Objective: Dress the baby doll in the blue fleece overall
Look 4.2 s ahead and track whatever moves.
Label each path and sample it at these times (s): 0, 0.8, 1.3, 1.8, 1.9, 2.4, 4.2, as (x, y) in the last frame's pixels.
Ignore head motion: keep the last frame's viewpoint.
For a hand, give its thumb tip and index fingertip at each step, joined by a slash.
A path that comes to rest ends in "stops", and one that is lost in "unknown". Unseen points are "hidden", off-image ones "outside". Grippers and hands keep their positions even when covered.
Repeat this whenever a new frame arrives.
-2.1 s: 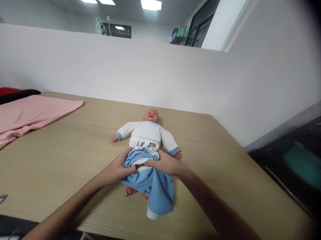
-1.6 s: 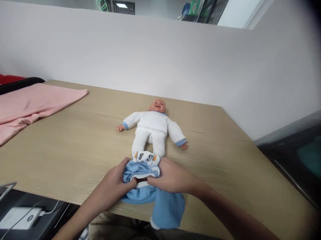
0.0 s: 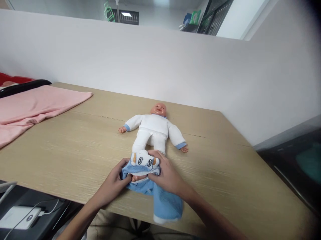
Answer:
blue fleece overall: (150, 181) (151, 165) (156, 173) (158, 172) (158, 172) stops
left hand: (134, 173)/(137, 163) (135, 158)/(135, 148) (159, 161)/(156, 151) (162, 155)/(160, 153) (161, 164)/(161, 160) (160, 166)/(161, 157) (157, 159)/(157, 157)

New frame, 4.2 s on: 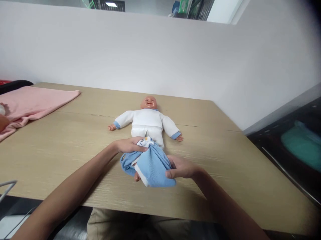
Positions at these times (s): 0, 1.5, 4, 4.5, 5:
blue fleece overall: (149, 163) (151, 162) (154, 159) (150, 161) (150, 157)
left hand: (149, 151)/(151, 150) (145, 169)/(148, 162) (158, 169)/(158, 150) (133, 165)/(129, 160) (129, 154)/(130, 154)
right hand: (165, 174)/(156, 171) (159, 160)/(157, 153) (172, 159)/(169, 152) (166, 147)/(164, 150) (164, 141)/(163, 139)

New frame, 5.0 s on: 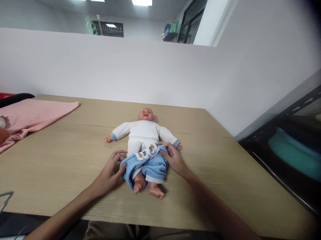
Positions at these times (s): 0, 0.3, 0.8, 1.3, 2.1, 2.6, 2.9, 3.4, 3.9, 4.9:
blue fleece overall: (146, 165) (147, 167) (146, 165) (145, 161) (146, 149) (148, 153) (146, 153) (145, 149) (147, 153) (148, 154)
left hand: (127, 163)/(128, 163) (133, 167)/(131, 162) (129, 169)/(126, 173) (128, 157)/(127, 157) (135, 137)/(133, 139) (133, 140)/(132, 140) (132, 137)/(131, 139) (137, 130)/(135, 133) (131, 132)/(133, 136) (132, 143)/(133, 138)
right hand: (160, 149)/(158, 147) (152, 151)/(151, 147) (154, 149)/(155, 149) (157, 146)/(158, 147) (157, 137)/(158, 138) (162, 140)/(161, 141) (163, 137)/(162, 141) (152, 129)/(153, 131) (164, 136)/(161, 138) (163, 145)/(163, 144)

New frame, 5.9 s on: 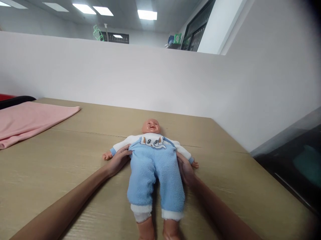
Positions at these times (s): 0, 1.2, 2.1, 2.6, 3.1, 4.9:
blue fleece overall: (155, 169) (154, 172) (148, 169) (147, 168) (145, 170) (152, 170)
baby doll: (152, 146) (150, 147) (149, 146) (148, 145) (146, 145) (152, 146)
left hand: (135, 153)/(138, 149) (132, 144)/(134, 147) (130, 145)/(131, 147) (125, 149)/(127, 148) (116, 142)/(119, 145) (138, 133)/(135, 135)
right hand: (172, 151)/(172, 156) (175, 152)/(178, 150) (127, 144)/(118, 145) (131, 135)/(124, 134) (132, 139)/(124, 139) (143, 136)/(146, 137)

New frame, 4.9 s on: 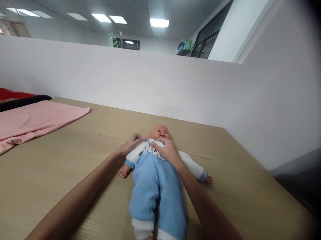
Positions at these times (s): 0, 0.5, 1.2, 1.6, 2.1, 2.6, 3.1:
left hand: (145, 139)/(142, 140) (144, 150)/(144, 146) (147, 145)/(150, 142) (178, 159)/(176, 159) (183, 163)/(186, 162) (183, 159)/(180, 158) (179, 155)/(175, 154)
right hand: (150, 142)/(153, 144) (154, 143)/(157, 145) (193, 176)/(193, 166) (202, 178)/(204, 169) (180, 161)/(185, 156) (182, 170)/(179, 167) (186, 159)/(183, 162)

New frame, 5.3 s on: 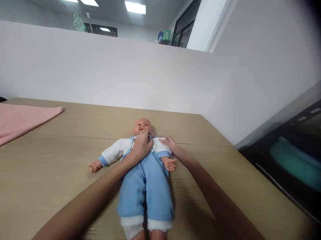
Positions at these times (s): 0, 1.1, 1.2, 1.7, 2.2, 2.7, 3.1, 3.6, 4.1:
left hand: (150, 139)/(153, 137) (123, 154)/(125, 153) (124, 157)/(126, 157) (123, 152)/(123, 151) (121, 176)/(118, 167) outside/(118, 216) outside/(122, 227) (141, 180)/(136, 163) (168, 157)/(170, 144)
right hand: (158, 139)/(159, 137) (169, 158)/(166, 153) (162, 159)/(161, 159) (163, 154)/(160, 152) (167, 175)/(166, 168) outside/(133, 211) outside/(135, 220) (180, 166)/(185, 151) (177, 159)/(182, 147)

